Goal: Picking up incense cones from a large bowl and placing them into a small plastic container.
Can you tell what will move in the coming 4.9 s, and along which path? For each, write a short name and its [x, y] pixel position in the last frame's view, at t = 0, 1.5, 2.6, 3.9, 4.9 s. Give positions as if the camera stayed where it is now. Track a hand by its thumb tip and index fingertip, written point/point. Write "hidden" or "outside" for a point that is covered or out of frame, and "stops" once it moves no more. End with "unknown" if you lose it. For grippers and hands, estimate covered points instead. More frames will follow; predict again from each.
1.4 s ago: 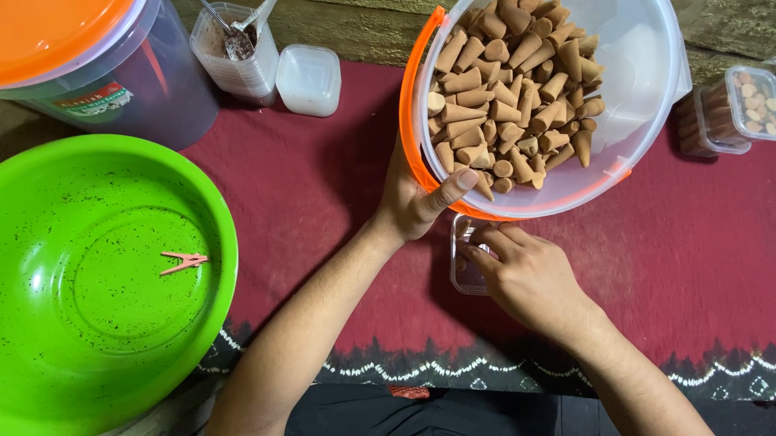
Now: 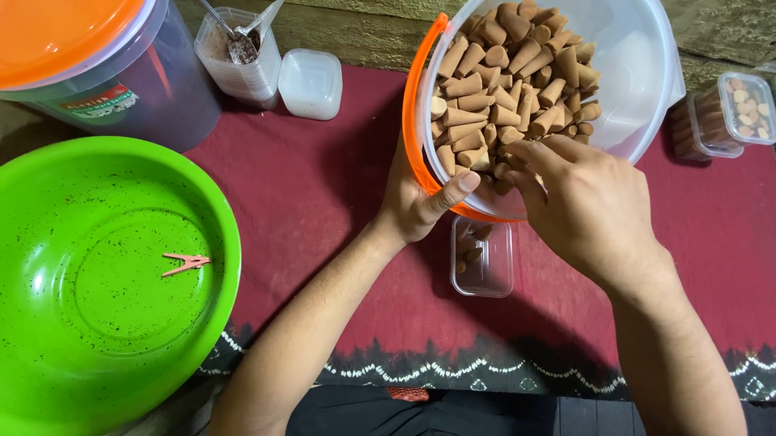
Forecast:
right hand: [516, 169]/[511, 145] [503, 237]/[493, 242] [553, 160]/[562, 152] [528, 288]/[543, 268] [501, 248]/[498, 251]

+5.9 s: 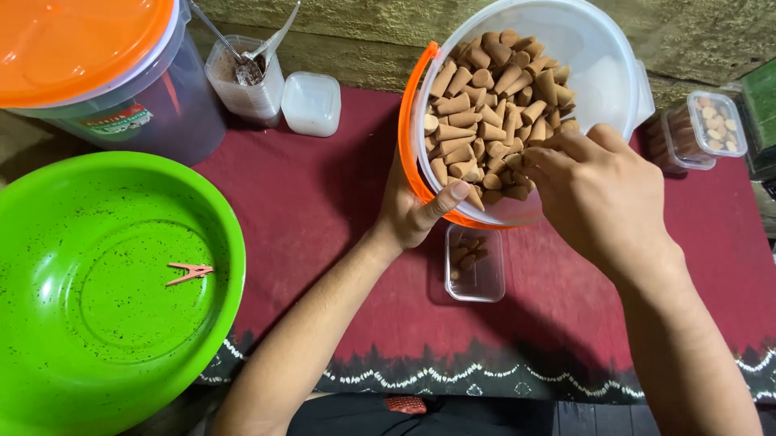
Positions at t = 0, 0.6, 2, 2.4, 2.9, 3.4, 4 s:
brown incense cone: hidden [513, 253] hidden [481, 252] [481, 252] [481, 252] hidden
brown incense cone: hidden hidden hidden hidden hidden [539, 183] [482, 251]
right hand: [536, 159]/[534, 164] [510, 278]/[525, 261] [481, 262]/[472, 267] [522, 198]/[531, 188] [522, 169]/[541, 183] [546, 185]/[555, 186] [500, 260]/[493, 265]

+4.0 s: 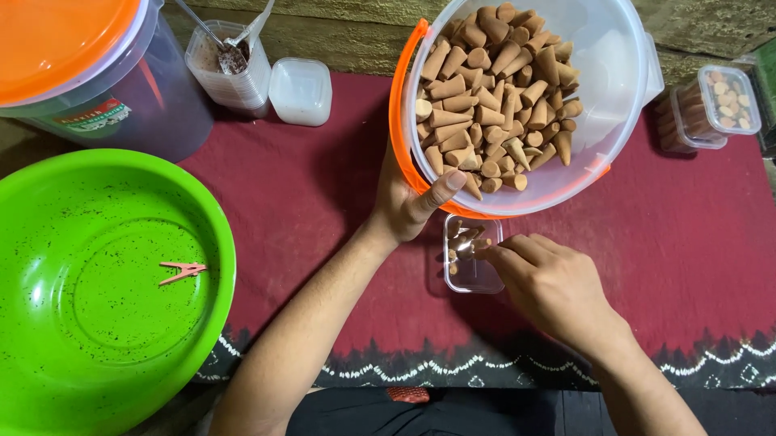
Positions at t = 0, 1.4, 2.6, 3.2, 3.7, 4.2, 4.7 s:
clear plastic bucket with orange handle: [524, 97] [517, 99] [474, 126] [520, 104] [493, 127] [513, 120] [519, 130]
brown incense cone: [481, 245] [535, 260] hidden hidden hidden hidden hidden
left hand: [464, 175]/[451, 106] [432, 174]/[422, 114] [429, 155]/[404, 95] [468, 164]/[380, 64] [637, 139]/[672, 80] [583, 111]/[588, 91] [526, 104]/[515, 82]
right hand: [500, 254]/[493, 259] [619, 188]/[595, 100] [572, 167]/[554, 94] [559, 198]/[558, 139] [605, 187]/[561, 144] [581, 198]/[592, 121] [585, 205]/[625, 118]

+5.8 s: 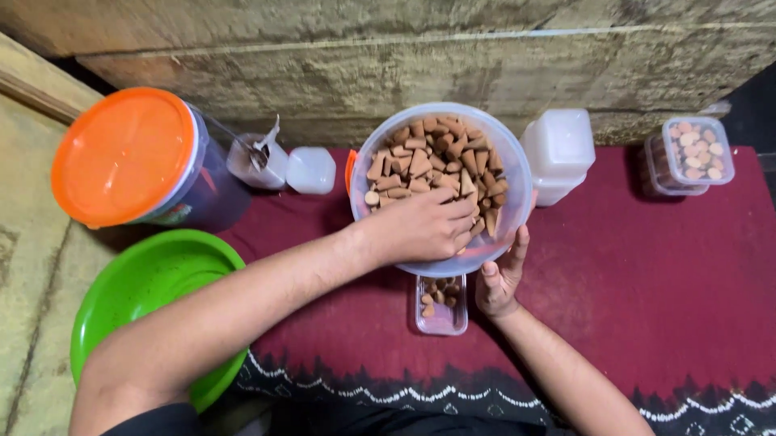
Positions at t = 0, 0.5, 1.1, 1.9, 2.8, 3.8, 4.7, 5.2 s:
brown incense cone: hidden [457, 254] [434, 307] hidden hidden hidden hidden hidden
brown incense cone: hidden hidden hidden hidden hidden hidden [425, 307] [391, 303]
brown incense cone: hidden hidden hidden hidden hidden hidden [434, 289] [396, 289]
left hand: [473, 230]/[470, 228] [454, 253]/[460, 241] [429, 311]/[434, 307] [434, 306]/[442, 306] [467, 221]/[469, 209] [483, 206]/[481, 200] [416, 311]/[416, 292] [391, 306]/[391, 291]

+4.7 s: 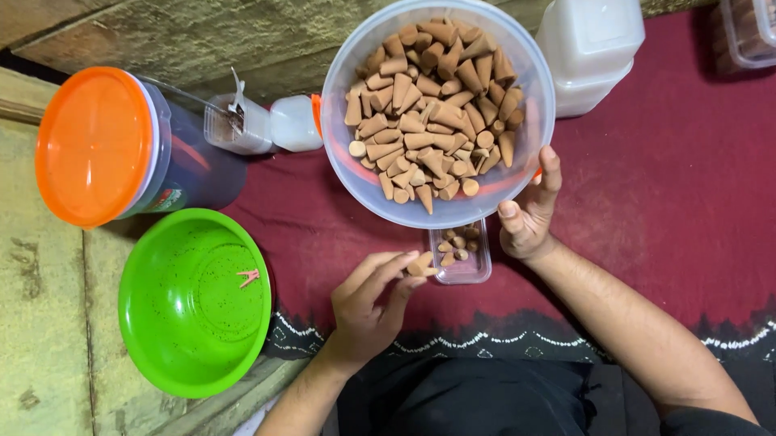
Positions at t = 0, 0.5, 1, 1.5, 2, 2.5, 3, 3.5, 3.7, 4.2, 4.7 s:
brown incense cone: [427, 271] [404, 263] [397, 265] [433, 272] [474, 261] stops
brown incense cone: [420, 263] [397, 252] [385, 241] [385, 241] [385, 241] [385, 241] [386, 239] [425, 251] [443, 257] [462, 264] [465, 268]
left hand: [417, 277]/[416, 254] [402, 264]/[400, 248] [394, 270]/[380, 243] [426, 278]/[430, 263] [471, 267]/[474, 256] [470, 268]/[476, 255] [393, 259]/[391, 237] [397, 260]/[408, 237] [440, 267]/[445, 251] [464, 268]/[464, 260] [467, 286]/[465, 274]

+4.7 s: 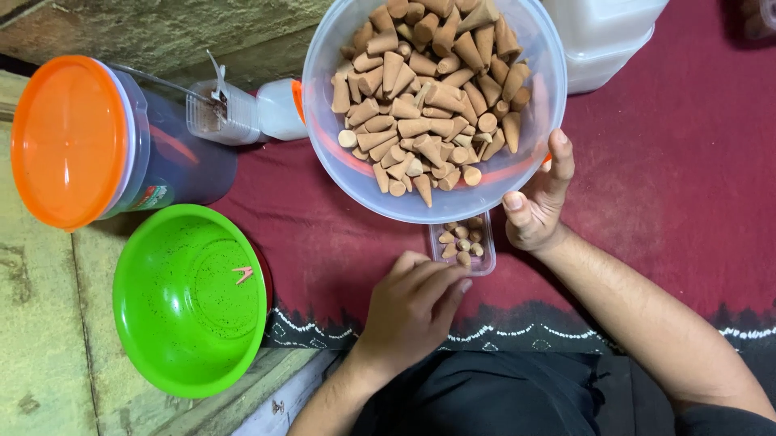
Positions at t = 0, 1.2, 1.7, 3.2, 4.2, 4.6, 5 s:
brown incense cone: hidden hidden hidden [426, 131] [446, 244] [451, 244] [451, 253]
left hand: [468, 282]/[466, 268] [439, 130]/[454, 116] [451, 267]/[457, 262] [414, 157]/[433, 139] [438, 251]/[442, 245] [444, 254]/[449, 244] [436, 256]/[437, 248]

